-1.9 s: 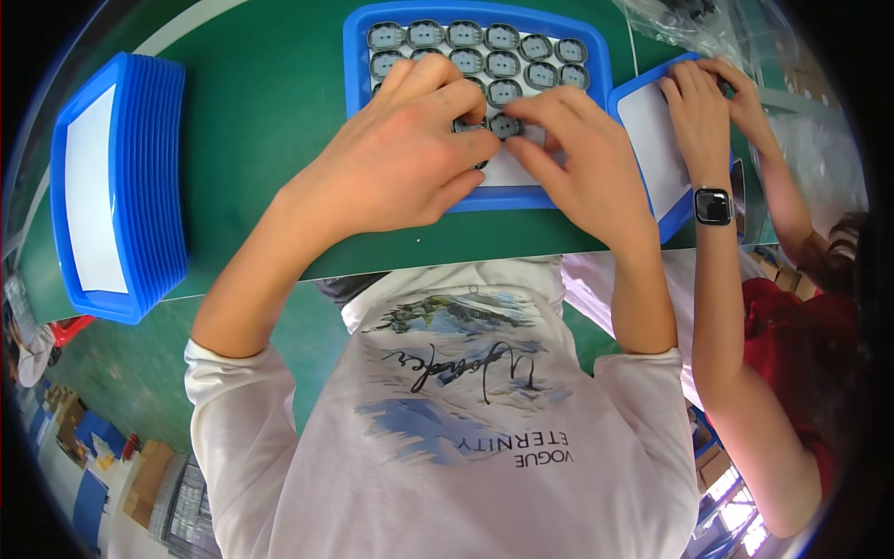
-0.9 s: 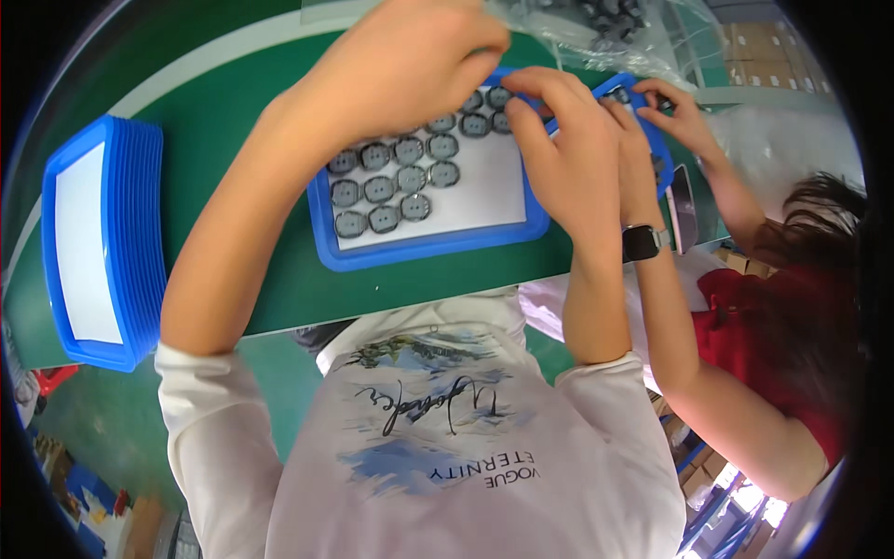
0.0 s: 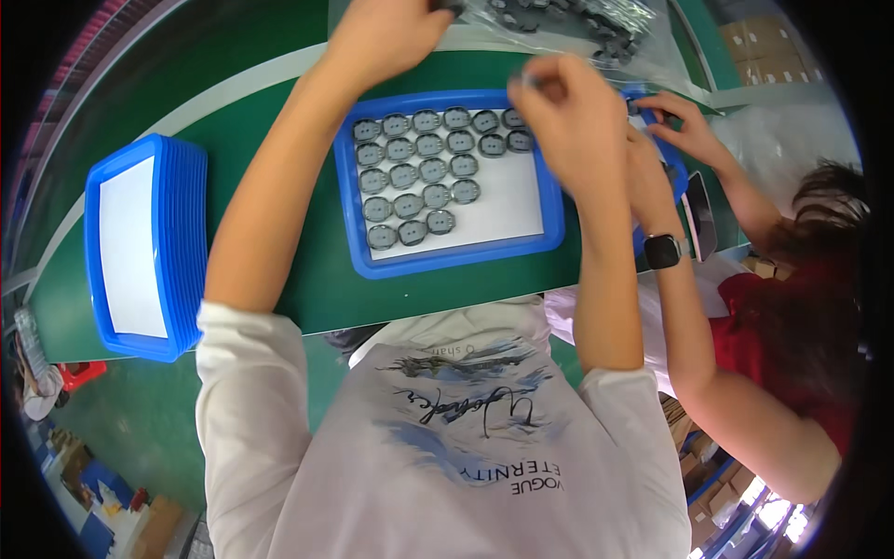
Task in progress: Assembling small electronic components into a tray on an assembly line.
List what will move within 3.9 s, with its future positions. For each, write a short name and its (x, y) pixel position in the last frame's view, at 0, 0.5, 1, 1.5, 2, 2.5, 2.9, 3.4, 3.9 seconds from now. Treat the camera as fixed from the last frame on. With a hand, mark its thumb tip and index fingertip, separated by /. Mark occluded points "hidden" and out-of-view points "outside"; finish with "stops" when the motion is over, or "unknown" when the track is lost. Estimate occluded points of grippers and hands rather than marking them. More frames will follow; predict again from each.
grey oval component: (528, 78) (512, 216) (514, 179) (501, 164) (500, 165) (498, 165) stops
grey oval component: (448, 7) (300, 169) (358, 167) (486, 219) (488, 215) (476, 216) stops
left hand: (441, 19)/outside (300, 187)/(296, 172) (351, 180)/(348, 170) (469, 235)/(470, 223) (473, 229)/(473, 218) (467, 203)/(469, 178) (468, 162)/(482, 131) (473, 232)/(495, 212) (464, 235)/(470, 220)
right hand: (514, 93)/(527, 78) (518, 232)/(515, 208) (521, 197)/(518, 178) (508, 181)/(505, 158) (495, 159)/(494, 121) (499, 163)/(494, 126) (502, 182)/(491, 141) (517, 197)/(510, 169) (524, 7)/outside

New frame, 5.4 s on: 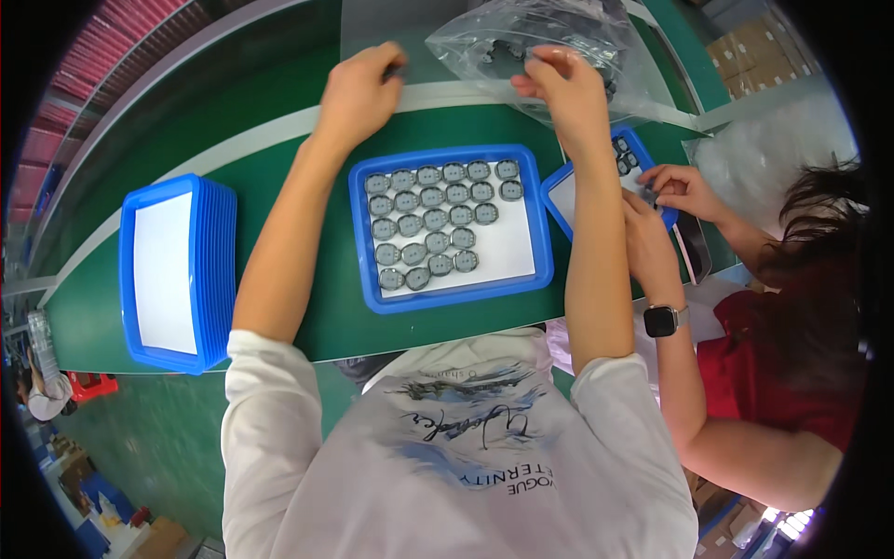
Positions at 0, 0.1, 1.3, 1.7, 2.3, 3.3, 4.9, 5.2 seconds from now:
grey oval component: (534, 59) (533, 68) (512, 217) (512, 217) (512, 217) (512, 216) (511, 208) (511, 208)
grey oval component: (394, 67) (352, 109) (498, 231) (489, 235) stops
left hand: (398, 75)/(402, 63) (349, 114)/(352, 105) (485, 256)/(482, 253) (434, 232)/(434, 203) (404, 276)/(420, 189) (382, 259)/(397, 184) unknown
right hand: (526, 64)/(526, 47) (525, 106)/(527, 86) (635, 109)/(653, 92) (519, 245)/(517, 228) (437, 285)/(438, 267) (520, 242)/(519, 222) (505, 218)/(517, 179) (506, 226)/(516, 190)

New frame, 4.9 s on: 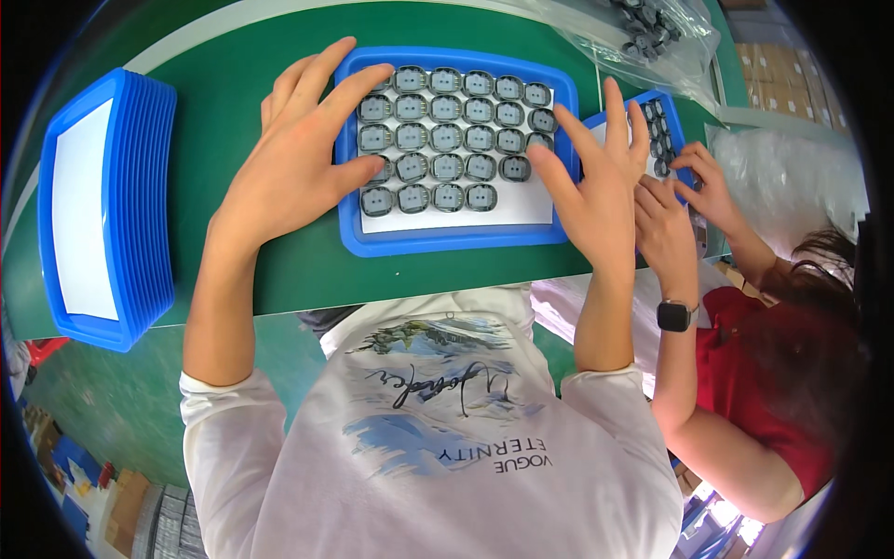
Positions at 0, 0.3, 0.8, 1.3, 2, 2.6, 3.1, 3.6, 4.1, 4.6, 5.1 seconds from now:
grey oval component: hidden hidden hidden hidden hidden hidden hidden (658, 34) (583, 207) (536, 185) (532, 171)
right hand: (525, 153)/(546, 112) (522, 163)/(540, 124) (517, 187)/(535, 149) (494, 201)/(530, 158) (511, 199)/(531, 178) (549, 177)/(574, 149) (613, 35)/(606, 27) (641, 33)/(628, 11) (572, 213)/(571, 189) (534, 184)/(547, 170) (533, 191)/(533, 169)

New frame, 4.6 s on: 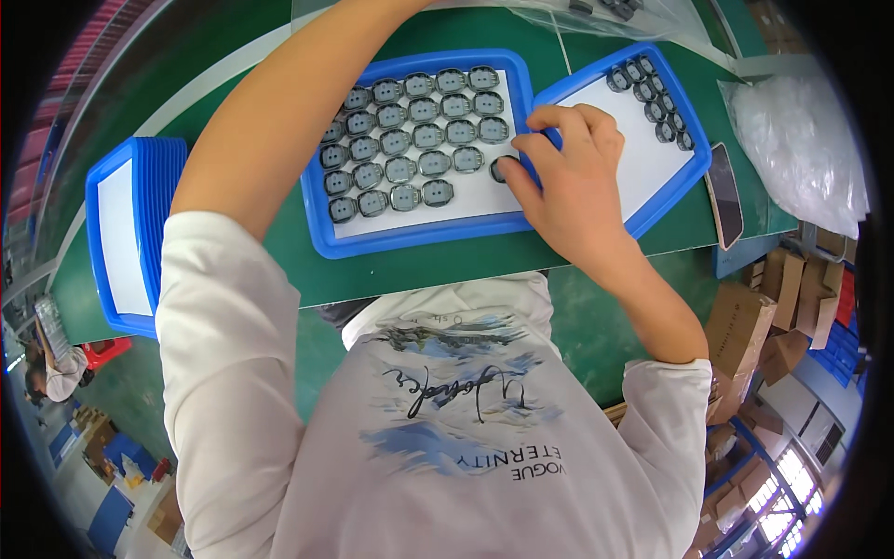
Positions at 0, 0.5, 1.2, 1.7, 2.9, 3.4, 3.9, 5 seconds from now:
grey oval component: hidden (483, 191) (472, 188) (473, 195) (466, 184) stops
grey oval component: hidden hidden hidden hidden (514, 197) (499, 182) (492, 181) (499, 177)
left hand: outside (476, 208)/(487, 168) (440, 212)/(447, 174) (451, 219)/(466, 186) (309, 189)/(297, 173) (307, 178)/(294, 162) (306, 176)/(292, 151) (386, 206)/(368, 106)
right hand: (513, 168)/(522, 151) (515, 175)/(507, 152) (494, 204)/(493, 191) (509, 201)/(498, 190) (531, 217)/(527, 191) (522, 200)/(517, 192) (515, 202)/(510, 192) (516, 178)/(527, 160)

